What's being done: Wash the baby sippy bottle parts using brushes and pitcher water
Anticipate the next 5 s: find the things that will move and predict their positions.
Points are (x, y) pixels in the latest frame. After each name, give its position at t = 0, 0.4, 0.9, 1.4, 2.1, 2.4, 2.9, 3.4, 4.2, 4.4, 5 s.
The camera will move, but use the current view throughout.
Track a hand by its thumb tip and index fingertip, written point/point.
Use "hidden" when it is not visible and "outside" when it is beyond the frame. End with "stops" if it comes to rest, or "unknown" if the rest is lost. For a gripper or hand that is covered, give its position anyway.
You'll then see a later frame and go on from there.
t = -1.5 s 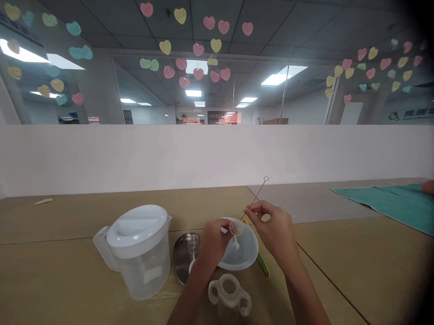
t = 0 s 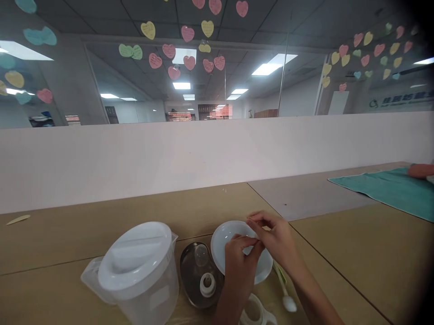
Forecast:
thin wire straw brush: (255, 208) (251, 206) (269, 237) (270, 233) (271, 227) (271, 224) (277, 222) (274, 223) (291, 222) (278, 226) (256, 232)
silicone nipple with weighted straw: (246, 234) (251, 233) (257, 241) (261, 239) (243, 230) (250, 229) (252, 231) (255, 233) (263, 233) (262, 234) (247, 242)
left hand: (261, 240)/(267, 246) (256, 238)/(261, 242) (255, 240)/(262, 241) (257, 239)/(265, 242) (246, 231)/(251, 228) (250, 232)/(255, 228) (250, 233)/(254, 233) (253, 234)/(255, 238) (262, 236)/(260, 238) (259, 238)/(258, 239) (241, 244)/(247, 246)
right hand: (247, 220)/(249, 225) (253, 217)/(249, 211) (302, 216)/(295, 248) (262, 218)/(260, 240) (244, 224)/(235, 212) (252, 223)/(245, 219) (253, 223)/(262, 236) (261, 224)/(271, 242) (266, 223)/(280, 243) unknown

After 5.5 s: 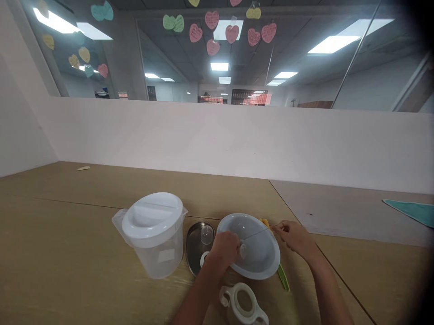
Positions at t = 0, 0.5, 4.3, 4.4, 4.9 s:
thin wire straw brush: (262, 231) (266, 224) (249, 241) stops
silicone nipple with weighted straw: (242, 249) (250, 224) (210, 265) (210, 265) (209, 255)
left hand: (235, 249)/(240, 254) (249, 229)/(251, 235) unknown
right hand: (272, 224)/(278, 237) (264, 222)/(260, 222) (245, 300)/(260, 280) (255, 296)/(268, 275) (255, 254)/(249, 252)

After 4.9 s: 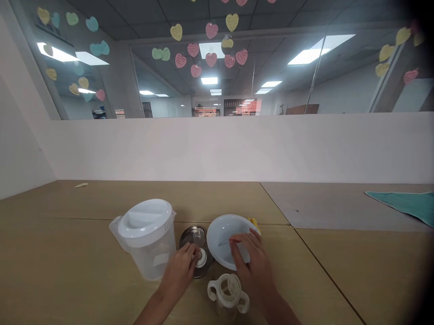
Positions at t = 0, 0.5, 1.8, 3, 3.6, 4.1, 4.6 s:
silicone nipple with weighted straw: (199, 254) (217, 264) (241, 282) (230, 277) (232, 277) (232, 277) (232, 280)
white screw collar ring: (201, 257) (220, 268) (242, 288) (230, 282) (233, 282) (233, 282) (232, 285)
sippy bottle body with handles: (228, 296) (223, 292) (238, 291) (228, 286) stops
left hand: (197, 254)/(200, 255) (211, 267)/(218, 265) (233, 305)/(217, 268) (231, 306)/(223, 277) (233, 306)/(227, 274) (230, 303)/(224, 276) (233, 307)/(225, 279)
right hand: (234, 245)/(229, 243) (215, 280)/(214, 250) (240, 289)/(242, 276) (234, 289)/(234, 271) (229, 289)/(241, 275) (227, 289)/(236, 276) (240, 298)/(238, 290)

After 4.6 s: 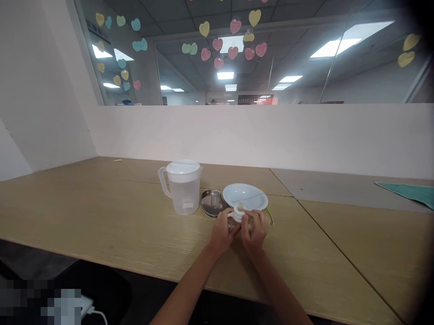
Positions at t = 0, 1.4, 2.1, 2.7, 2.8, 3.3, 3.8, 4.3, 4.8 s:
clear dome bottle cap: (215, 200) (215, 200) (215, 200) (216, 196) (216, 194) (216, 185) (236, 204) stops
left hand: (240, 225)/(235, 211) (239, 224)/(236, 208) (236, 224)/(234, 211) (214, 199)/(216, 188) (214, 194)/(217, 187) (219, 186)/(216, 178) (238, 210)/(236, 196) (235, 213)/(233, 197) (235, 216)/(231, 198)
right hand: (245, 217)/(244, 213) (244, 215)/(244, 204) (237, 214)/(243, 209) (232, 214)/(240, 206) (231, 214)/(240, 207) (230, 213)/(240, 205) (233, 213)/(241, 203) (235, 214)/(240, 206) (235, 217)/(241, 208)

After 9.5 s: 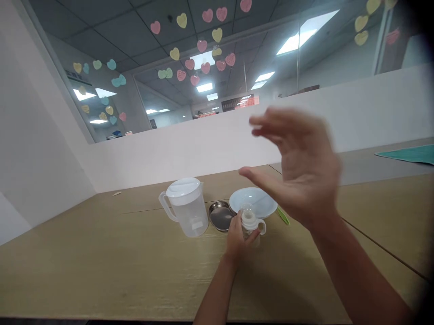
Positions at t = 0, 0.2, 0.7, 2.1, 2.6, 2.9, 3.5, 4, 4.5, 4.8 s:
clear dome bottle cap: (248, 213) (248, 212) (248, 211) (262, 208) (259, 208) (258, 209) (248, 213) (249, 211) (251, 213) (258, 208)
right hand: (248, 169)/(255, 133) (246, 184)/(244, 182) (244, 214)/(243, 203) (265, 208)/(257, 196) (258, 204)/(252, 201) (258, 204)/(252, 204) (246, 219)/(245, 207) (251, 216)/(245, 204) (249, 218)/(247, 201) (257, 211)/(255, 198)

